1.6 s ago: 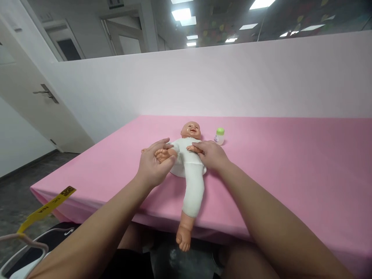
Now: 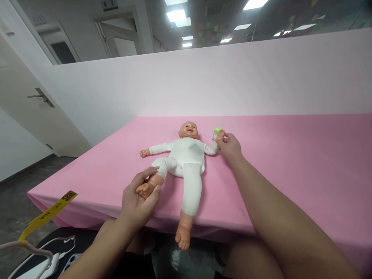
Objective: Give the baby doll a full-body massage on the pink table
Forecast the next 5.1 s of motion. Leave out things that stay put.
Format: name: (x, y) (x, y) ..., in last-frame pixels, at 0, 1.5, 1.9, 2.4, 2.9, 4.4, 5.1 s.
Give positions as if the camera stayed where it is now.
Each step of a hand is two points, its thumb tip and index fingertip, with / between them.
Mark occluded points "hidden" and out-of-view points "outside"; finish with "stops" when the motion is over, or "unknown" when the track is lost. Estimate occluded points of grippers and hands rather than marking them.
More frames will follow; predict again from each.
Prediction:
left hand: (158, 186)/(156, 171) (152, 209)/(152, 193) (152, 197)/(155, 189) (156, 143)/(156, 139) (153, 155)/(153, 149) (178, 143)/(177, 136) (187, 152)/(194, 146)

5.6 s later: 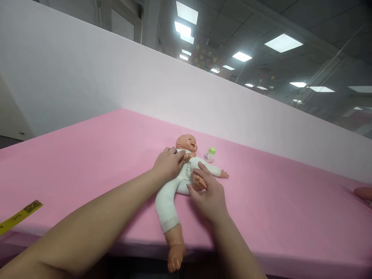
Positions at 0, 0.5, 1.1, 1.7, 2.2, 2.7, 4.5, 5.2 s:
baby doll in white bodysuit: (183, 169) (183, 172) (187, 176) (185, 176) stops
right hand: (192, 186)/(193, 170) (200, 246)/(199, 225) (204, 246)/(205, 221) (190, 191)/(192, 178) (201, 218)/(204, 204) (196, 269)/(191, 244) (201, 245)/(205, 220) (193, 195)/(196, 182)

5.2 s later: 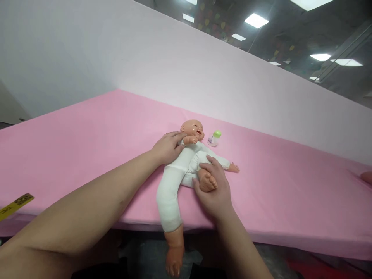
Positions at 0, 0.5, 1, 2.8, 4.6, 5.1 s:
left hand: (184, 146)/(189, 136) (165, 129)/(164, 131) unknown
right hand: (198, 181)/(201, 168) (206, 228)/(209, 207) (202, 233)/(204, 211) (204, 231)/(206, 218) unknown

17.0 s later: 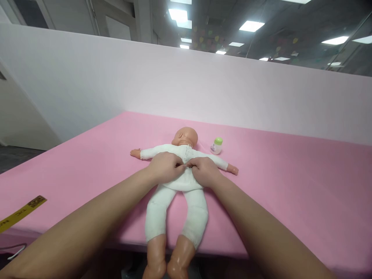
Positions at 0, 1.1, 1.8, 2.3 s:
left hand: (185, 165)/(177, 173) (184, 165)/(187, 150) (183, 166)/(185, 146) (184, 168)/(190, 151)
right hand: (196, 167)/(185, 167) (195, 162)/(190, 155) (193, 161)/(193, 148) (190, 164)/(187, 150)

